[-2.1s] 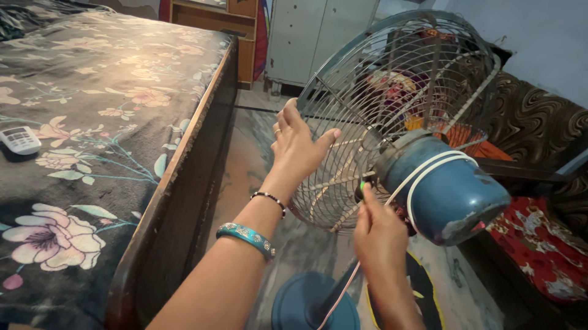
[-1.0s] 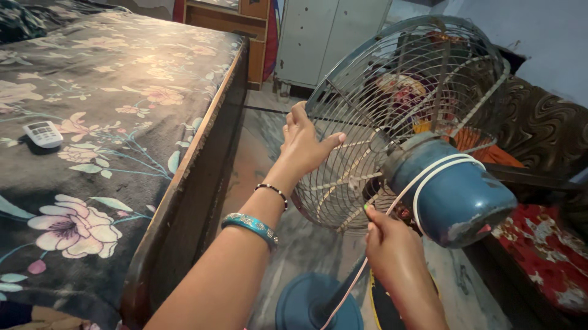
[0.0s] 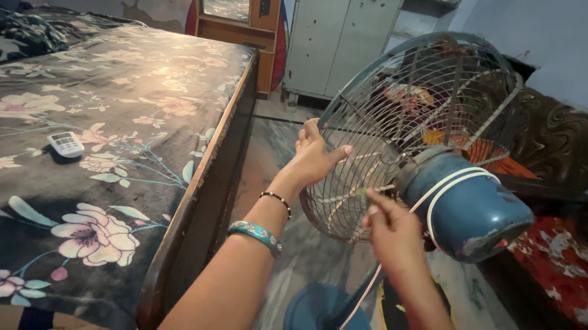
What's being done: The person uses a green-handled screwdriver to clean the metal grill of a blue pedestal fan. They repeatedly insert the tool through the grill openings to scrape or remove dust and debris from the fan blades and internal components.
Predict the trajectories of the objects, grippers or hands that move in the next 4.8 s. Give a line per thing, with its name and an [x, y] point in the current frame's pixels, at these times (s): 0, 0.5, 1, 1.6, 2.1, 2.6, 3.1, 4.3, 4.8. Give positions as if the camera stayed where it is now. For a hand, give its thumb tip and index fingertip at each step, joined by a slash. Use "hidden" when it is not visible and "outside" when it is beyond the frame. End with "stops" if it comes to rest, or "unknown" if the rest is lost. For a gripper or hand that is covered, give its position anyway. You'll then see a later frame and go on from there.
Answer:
blue pedestal fan with metal grill: [424, 172] [424, 172] [436, 173] [459, 169] [457, 166] [463, 171] [459, 179] [417, 156] [410, 148]
green and black handled cleaning tool: [361, 192] [461, 224] [515, 212] [528, 180] [453, 151] [485, 201] outside [453, 277] [429, 273]
left hand: [351, 150]/[314, 120] [347, 149]/[314, 123] [385, 192]/[363, 164] [408, 177]/[409, 173] [402, 111]/[411, 117] [406, 124]/[406, 126] [438, 171]/[428, 157] [402, 224]/[412, 197] [388, 222]/[398, 203]
right hand: [372, 212]/[368, 195] [442, 240]/[450, 233] [494, 221]/[493, 218] [519, 190]/[503, 185] [446, 167]/[456, 145] [478, 216]/[487, 200] outside [451, 291]/[436, 296] [432, 288]/[430, 270]

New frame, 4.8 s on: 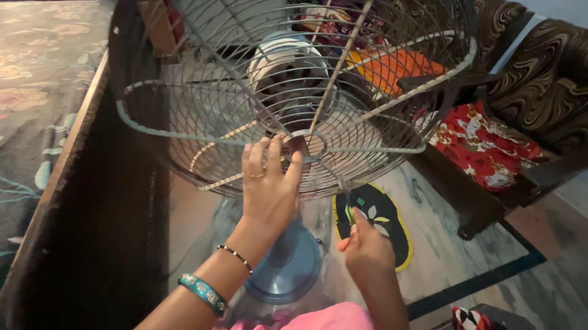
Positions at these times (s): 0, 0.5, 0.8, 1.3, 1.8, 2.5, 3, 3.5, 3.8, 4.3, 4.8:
blue pedestal fan with metal grill: [292, 87] [297, 92] [299, 92] [300, 90] [297, 91] [303, 88] [301, 90] [305, 109] [295, 156] [288, 176] [271, 106]
green and black handled cleaning tool: [350, 214] [349, 216] [348, 203] [357, 216] [342, 206] [351, 207] [353, 209] [358, 218] [350, 283] [332, 239] [314, 198]
left hand: [291, 177]/[295, 153] [293, 170]/[297, 158] [294, 173]/[300, 159] [296, 174]/[301, 161] [296, 176]/[300, 161] [300, 173]/[303, 161] [302, 171]/[303, 160] [302, 191]/[305, 173] [272, 268]/[281, 254] [274, 271]/[277, 262] [241, 168]/[196, 131]
right hand: [353, 228]/[352, 209] [358, 229]/[349, 219] [354, 212]/[347, 201] [371, 226]/[360, 222] [343, 218]/[340, 208] [357, 219]/[346, 208] [359, 221]/[351, 210] [363, 228]/[355, 220] [330, 237]/[333, 231] [312, 238]/[325, 232] [298, 209]/[323, 202]

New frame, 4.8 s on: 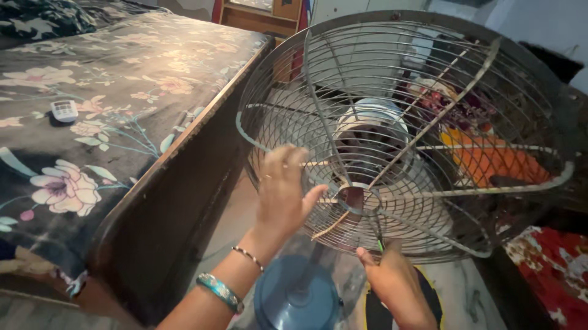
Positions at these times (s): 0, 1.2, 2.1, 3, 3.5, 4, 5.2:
blue pedestal fan with metal grill: [370, 147] [390, 141] [383, 130] [378, 121] [379, 124] stops
green and black handled cleaning tool: [380, 244] [409, 230] [403, 215] [425, 230] [406, 218] [400, 218] [416, 223]
left hand: [326, 191]/[303, 150] [310, 176]/[296, 150] [346, 189]/[349, 157] [355, 178]/[342, 160] [360, 180]/[344, 165] [359, 179]/[343, 167] [364, 179]/[345, 169]
right hand: [361, 249]/[388, 251] [397, 239]/[422, 243] [401, 219]/[410, 219] [428, 237]/[419, 244] [413, 226]/[404, 224] [401, 232]/[400, 227] [419, 230]/[411, 235]

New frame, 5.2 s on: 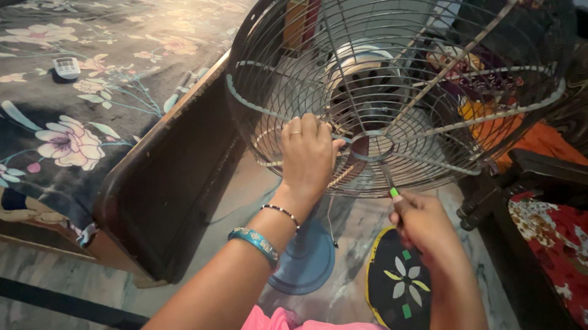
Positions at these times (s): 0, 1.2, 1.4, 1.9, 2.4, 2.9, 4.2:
green and black handled cleaning tool: [394, 192] [388, 187] [382, 177] [385, 185] [393, 181] [381, 181] [395, 141]
right hand: [396, 200]/[388, 204] [388, 196]/[383, 197] [383, 183]/[382, 189] [382, 194]/[385, 197] [389, 199]/[396, 180] [375, 194]/[379, 197] [405, 145]/[397, 133]

